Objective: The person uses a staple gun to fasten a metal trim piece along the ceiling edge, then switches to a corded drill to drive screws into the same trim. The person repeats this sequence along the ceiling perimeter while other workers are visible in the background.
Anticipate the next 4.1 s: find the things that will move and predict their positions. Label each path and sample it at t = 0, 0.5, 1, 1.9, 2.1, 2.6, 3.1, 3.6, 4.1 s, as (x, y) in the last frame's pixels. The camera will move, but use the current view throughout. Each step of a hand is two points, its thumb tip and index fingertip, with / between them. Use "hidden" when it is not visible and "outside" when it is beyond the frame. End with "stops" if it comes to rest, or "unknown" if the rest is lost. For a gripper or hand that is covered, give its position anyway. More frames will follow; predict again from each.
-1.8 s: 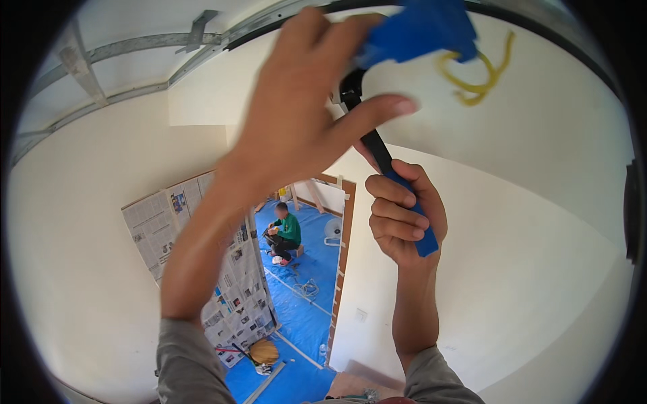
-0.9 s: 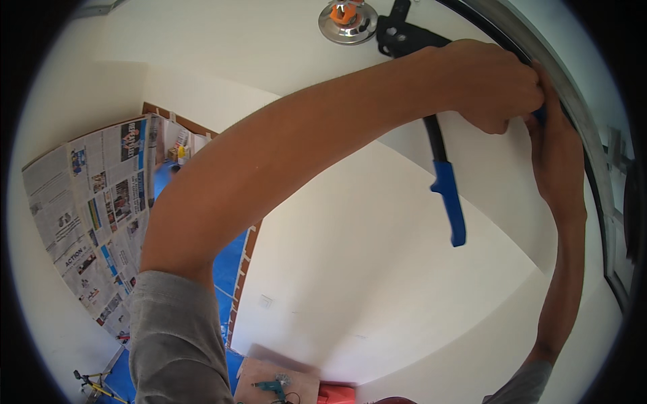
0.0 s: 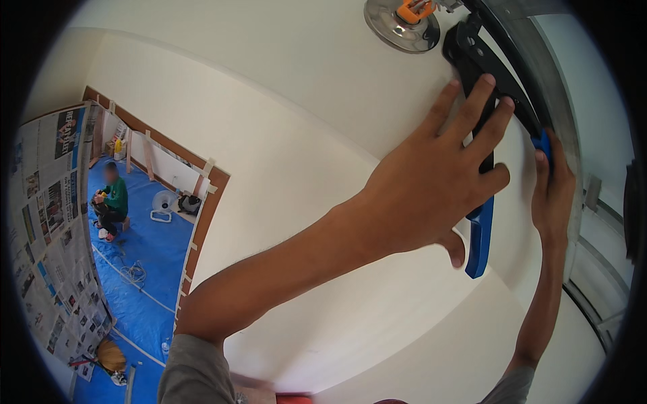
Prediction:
left hand: (467, 240)/(488, 175) (475, 254)/(489, 165) (504, 226)/(539, 132) (498, 186)/(530, 112) (496, 179)/(526, 112) (480, 164)/(520, 105) (497, 163)/(515, 105) (505, 157)/(510, 105) (464, 184)/(562, 140)
right hand: (540, 147)/(542, 130) (544, 145)/(547, 126) (541, 132)/(546, 128) (505, 200)/(545, 124) (509, 193)/(543, 123) (506, 192)/(547, 128) (514, 178)/(537, 127) (520, 162)/(535, 139) (529, 127)/(536, 123)

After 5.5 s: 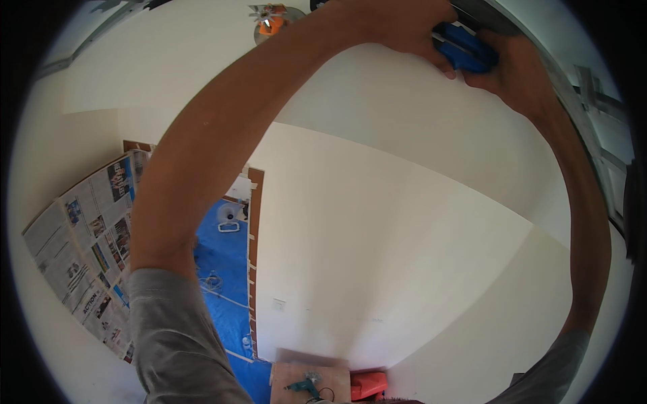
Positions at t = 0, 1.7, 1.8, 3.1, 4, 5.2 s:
black hand riveter with blue grips: (404, 20) (404, 30) (403, 30) (401, 34) (399, 28) (340, 353)
left hand: (443, 72)/(423, 27) (420, 94)/(423, 25) (418, 92)/(422, 24) (444, 83)/(440, 26) (454, 75)/(442, 39) (342, 389)/(340, 380)
right hand: (475, 76)/(477, 42) (467, 106)/(469, 26) (467, 103)/(469, 25) (473, 111)/(486, 44) (483, 86)/(482, 46) (376, 353)/(377, 363)

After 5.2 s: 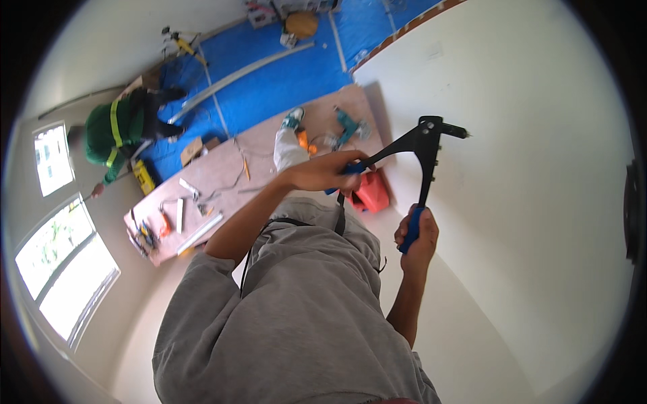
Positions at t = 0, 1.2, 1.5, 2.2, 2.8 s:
black hand riveter with blue grips: (412, 151) (353, 165) (360, 173) (398, 159) (378, 109)
left hand: (351, 176)/(366, 167) (327, 179)/(324, 178) (331, 186)/(329, 182) (372, 184)/(373, 177) (371, 102)/(374, 112)
right hand: (425, 210)/(408, 215) (353, 186)/(336, 196) (360, 194)/(342, 203) (376, 194)/(371, 204) (396, 198)/(375, 192)

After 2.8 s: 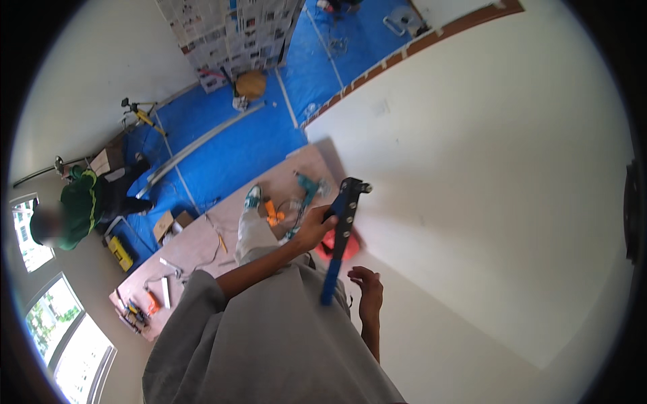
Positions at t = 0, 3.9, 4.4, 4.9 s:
black hand riveter with blue grips: (344, 217) (241, 226) (249, 225) (253, 226)
left hand: (338, 218)/(339, 215) (218, 225)/(249, 219) (227, 226)/(251, 213) (232, 223)/(252, 214)

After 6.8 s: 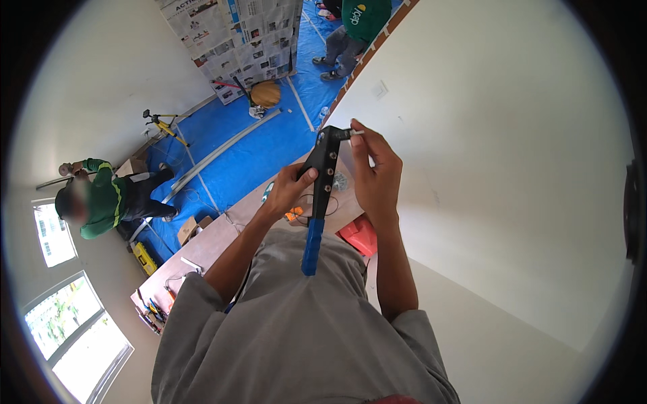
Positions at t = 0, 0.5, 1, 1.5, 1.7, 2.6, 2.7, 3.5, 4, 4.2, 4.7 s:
black hand riveter with blue grips: (323, 177) (350, 192) (347, 209) (346, 202) (346, 202) (346, 202) (346, 202) (346, 202) hidden hidden hidden
teal corded drill: (323, 179) (323, 179) (322, 181) (316, 180) (307, 181) (297, 222) (293, 216) (269, 140) (259, 84) (269, 55) outside
left hand: (317, 169)/(315, 179) (341, 191)/(335, 189) (325, 178)/(317, 182) (318, 174)/(310, 175) (307, 174)/(304, 177) (289, 234)/(275, 210) (270, 241)/(255, 224) (176, 222)/(170, 215) (143, 138)/(139, 127) (94, 39)/(89, 27) unknown
right hand: (351, 139)/(357, 123) (344, 200)/(347, 198) (344, 210)/(349, 211) (338, 208)/(343, 210) (319, 205)/(329, 197) (311, 245)/(307, 233) (306, 241)/(303, 231) (269, 177)/(272, 169) (258, 117)/(256, 109) (269, 88)/(269, 69) outside

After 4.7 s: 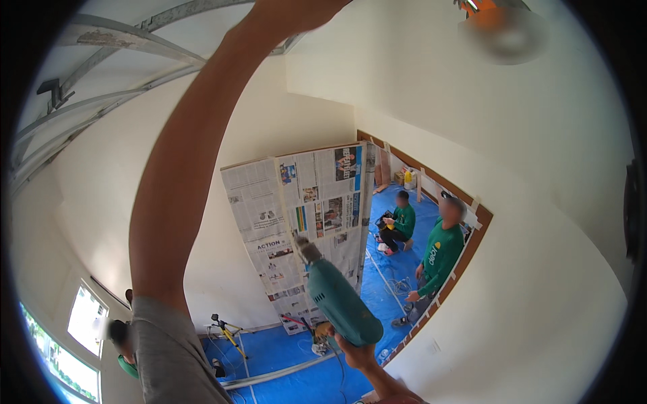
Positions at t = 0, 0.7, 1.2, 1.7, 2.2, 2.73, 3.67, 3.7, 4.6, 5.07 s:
teal corded drill: (342, 301) (324, 115) (337, 80) (335, 80) (326, 81) (328, 74) (328, 77) (327, 78) (327, 74) (335, 85)
left hand: (365, 3)/outside outside outside outside outside outside outside stops
right hand: (335, 334)/(335, 319) (300, 151)/(302, 137) (304, 105)/(306, 100) (302, 103)/(307, 91) (288, 102)/(298, 90) (302, 107)/(311, 102) (305, 105)/(306, 103) (305, 105)/(305, 103) (305, 101)/(306, 98) (301, 113)/(308, 100)

